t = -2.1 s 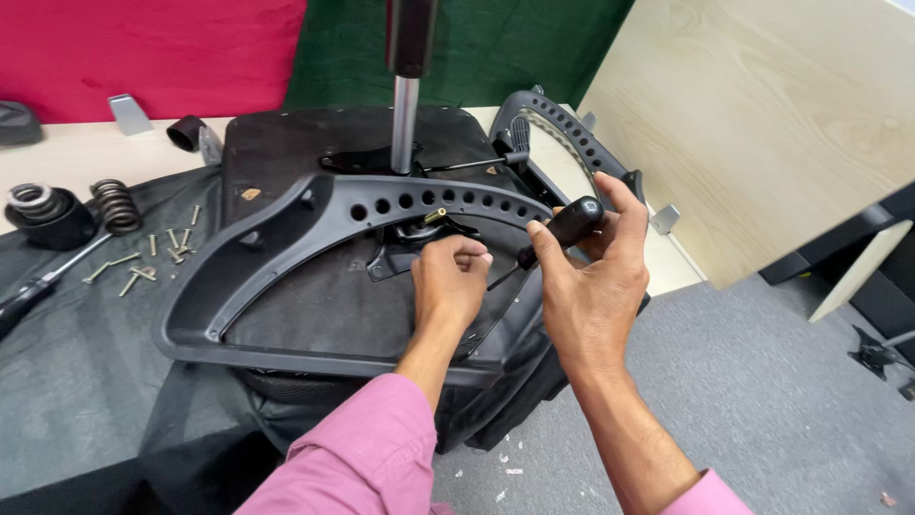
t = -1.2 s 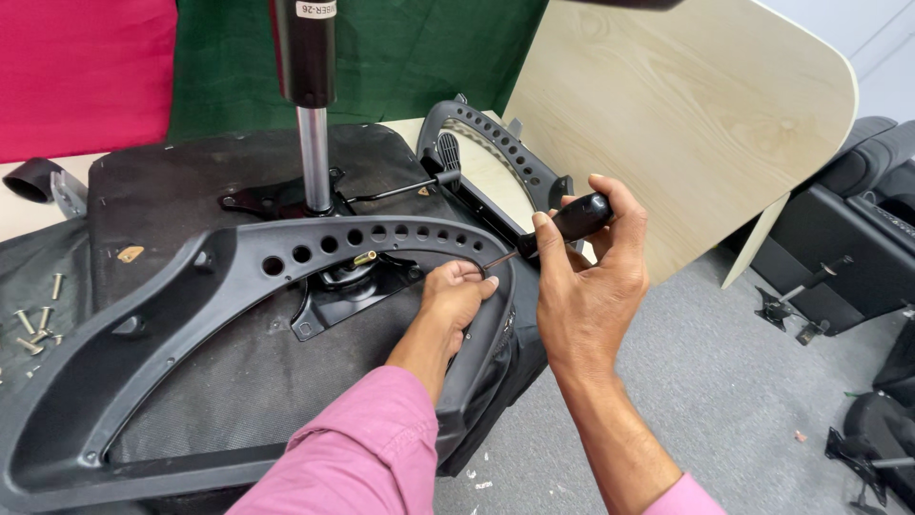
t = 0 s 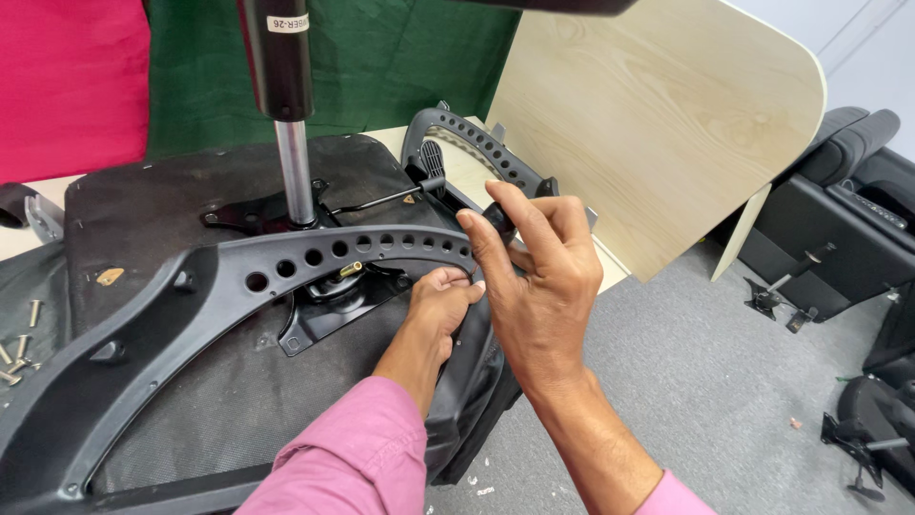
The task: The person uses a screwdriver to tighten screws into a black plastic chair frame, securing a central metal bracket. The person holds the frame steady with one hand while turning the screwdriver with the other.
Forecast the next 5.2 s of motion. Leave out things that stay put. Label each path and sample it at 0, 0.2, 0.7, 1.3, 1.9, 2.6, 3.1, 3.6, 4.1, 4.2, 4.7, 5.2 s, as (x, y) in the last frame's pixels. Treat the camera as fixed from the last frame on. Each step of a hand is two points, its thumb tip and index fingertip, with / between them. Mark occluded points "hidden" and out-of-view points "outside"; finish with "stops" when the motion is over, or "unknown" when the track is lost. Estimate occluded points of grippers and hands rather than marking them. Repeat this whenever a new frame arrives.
black-handled screwdriver: (496, 223) (495, 230) (491, 229) (513, 238) (513, 243) (509, 234) (524, 235) (537, 244) (520, 245) (517, 237) (534, 242) (537, 241)
right hand: (464, 221)/(487, 182) (472, 229)/(486, 186) (467, 225)/(500, 184) (524, 212)/(548, 175) (528, 228)/(541, 193) (531, 207)/(551, 170) (551, 214)/(552, 174) (558, 214)/(582, 185) (544, 207)/(558, 179) (551, 213)/(561, 169) (569, 207)/(580, 174) (571, 206)/(588, 185)

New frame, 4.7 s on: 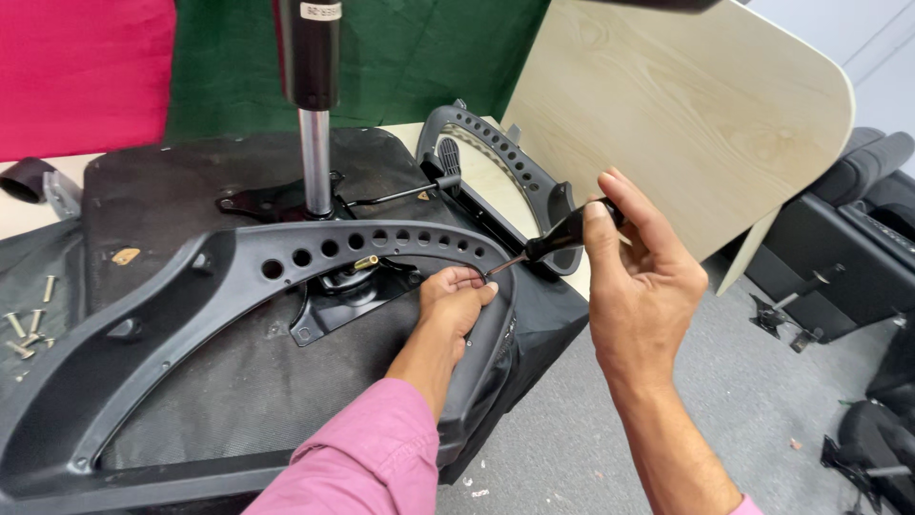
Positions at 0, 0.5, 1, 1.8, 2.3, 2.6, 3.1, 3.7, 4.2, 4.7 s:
black-handled screwdriver: (555, 239) (557, 238) (561, 236) (562, 235) (551, 241) (547, 240) (546, 234) (549, 232) (549, 233) (534, 225)
right hand: (592, 205)/(604, 173) (593, 205)/(611, 185) (617, 210)/(626, 177) (615, 218)/(625, 183) (581, 202)/(602, 186) (569, 206)/(591, 177) (573, 195)/(592, 180) (585, 207)/(594, 178) (581, 192)/(595, 179) (561, 178)/(575, 169)

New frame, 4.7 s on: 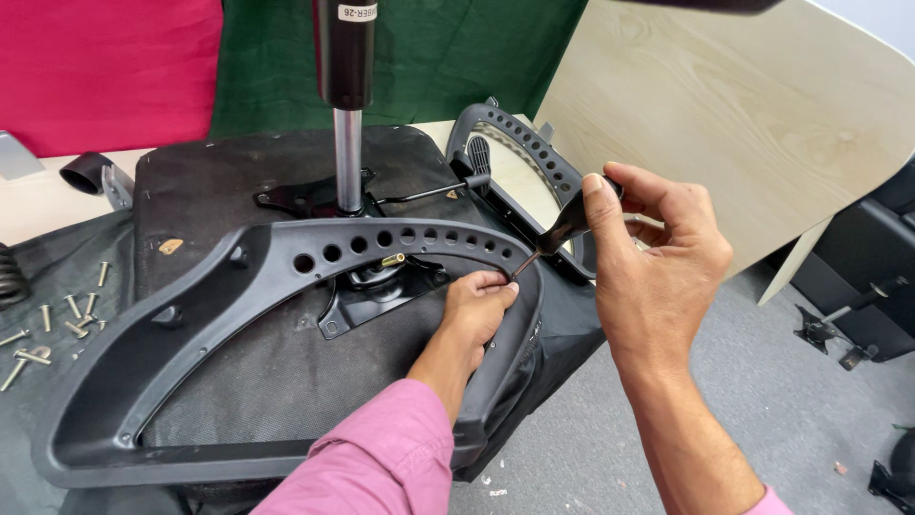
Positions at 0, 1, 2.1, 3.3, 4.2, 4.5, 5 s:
black-handled screwdriver: (563, 229) (558, 241) (573, 245) (573, 274) (595, 270) (595, 269) (575, 258)
left hand: (515, 287)/(510, 280) (516, 283)/(511, 281) (519, 290)/(509, 280) (518, 288)/(481, 261) (514, 279)/(514, 275) stops
right hand: (595, 182)/(610, 173) (581, 204)/(602, 183) (603, 215)/(636, 188) (570, 265)/(615, 248) (604, 256)/(661, 233) (600, 254)/(652, 229) (573, 233)/(612, 183)

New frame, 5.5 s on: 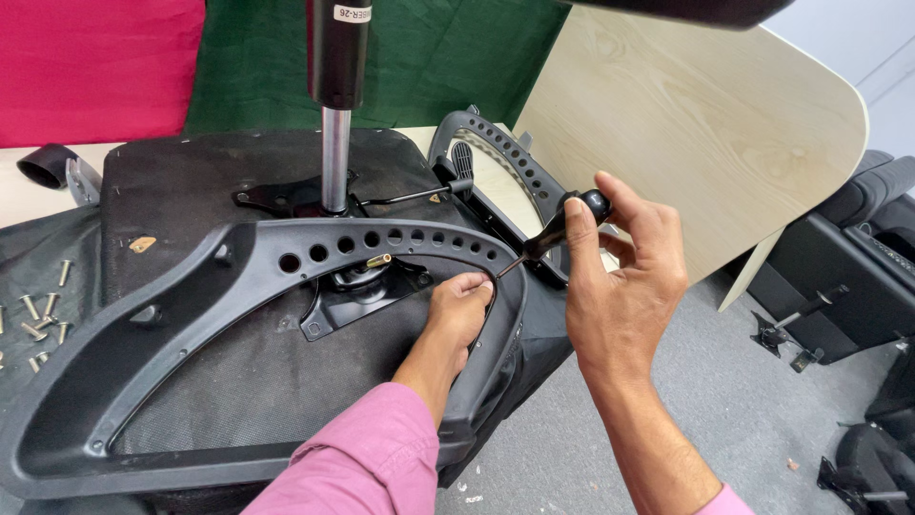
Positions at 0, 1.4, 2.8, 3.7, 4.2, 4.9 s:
right hand: (572, 206)/(596, 176) (583, 207)/(602, 184) (586, 187)/(610, 163) (598, 208)/(609, 179) (564, 211)/(595, 190) (588, 207)/(600, 176)

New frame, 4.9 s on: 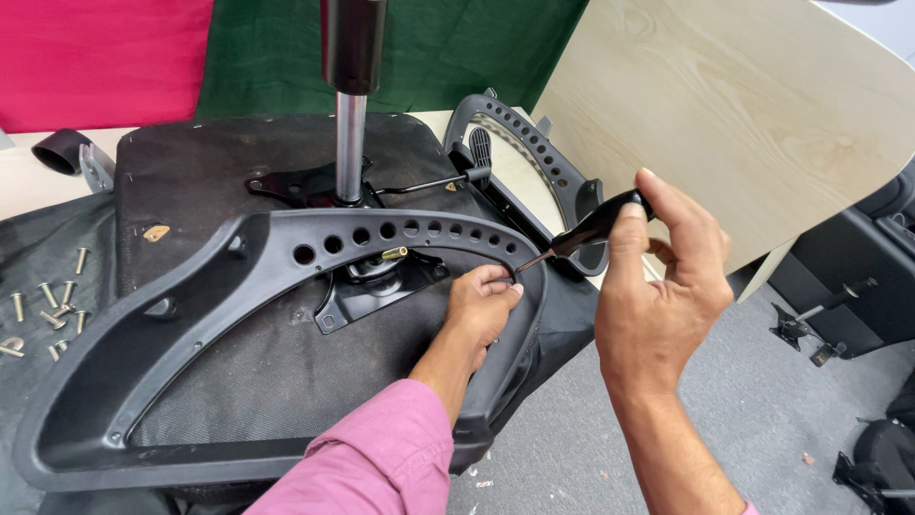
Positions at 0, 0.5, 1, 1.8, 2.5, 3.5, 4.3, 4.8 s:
right hand: (629, 203)/(644, 169) (622, 196)/(645, 182) (630, 183)/(646, 167) (631, 191)/(647, 174) (612, 200)/(634, 185) (638, 212)/(662, 197) (630, 205)/(653, 182) (647, 204)/(655, 182)

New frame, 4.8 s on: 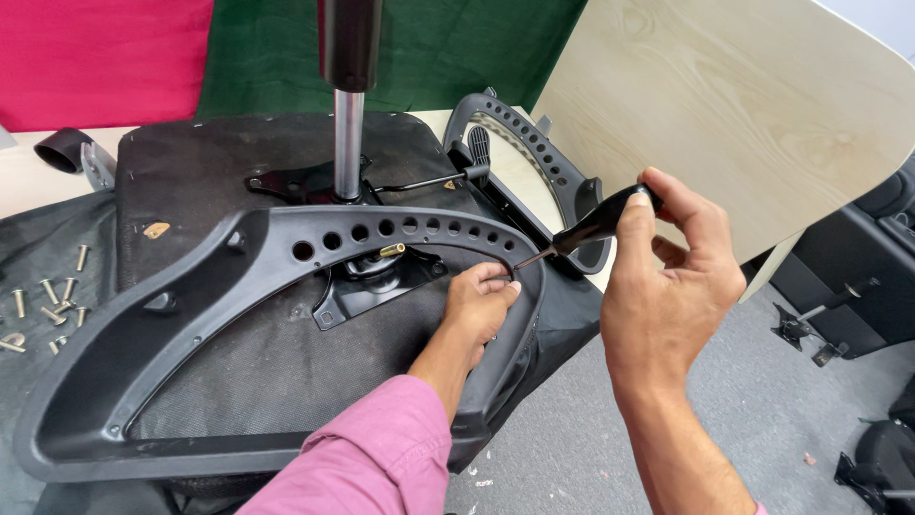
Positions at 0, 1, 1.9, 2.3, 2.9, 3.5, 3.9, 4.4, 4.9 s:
black-handled screwdriver: (582, 232) (581, 227) (575, 231) (572, 226) (566, 227) (564, 225) (566, 227) (566, 224) (574, 225)
left hand: (517, 288)/(509, 272) (515, 291)/(507, 277) (516, 288)/(510, 272) (520, 286)/(512, 274) (522, 285)/(508, 272) (520, 283)/(512, 272) (517, 276)/(509, 272) (516, 278)/(509, 274) (514, 276)/(485, 267)
right hand: (637, 198)/(645, 176) (628, 184)/(642, 174) (620, 180)/(633, 163) (612, 183)/(628, 165) (598, 202)/(632, 169) (601, 205)/(621, 164) (607, 204)/(621, 163) (597, 195)/(626, 164) (607, 196)/(638, 165)

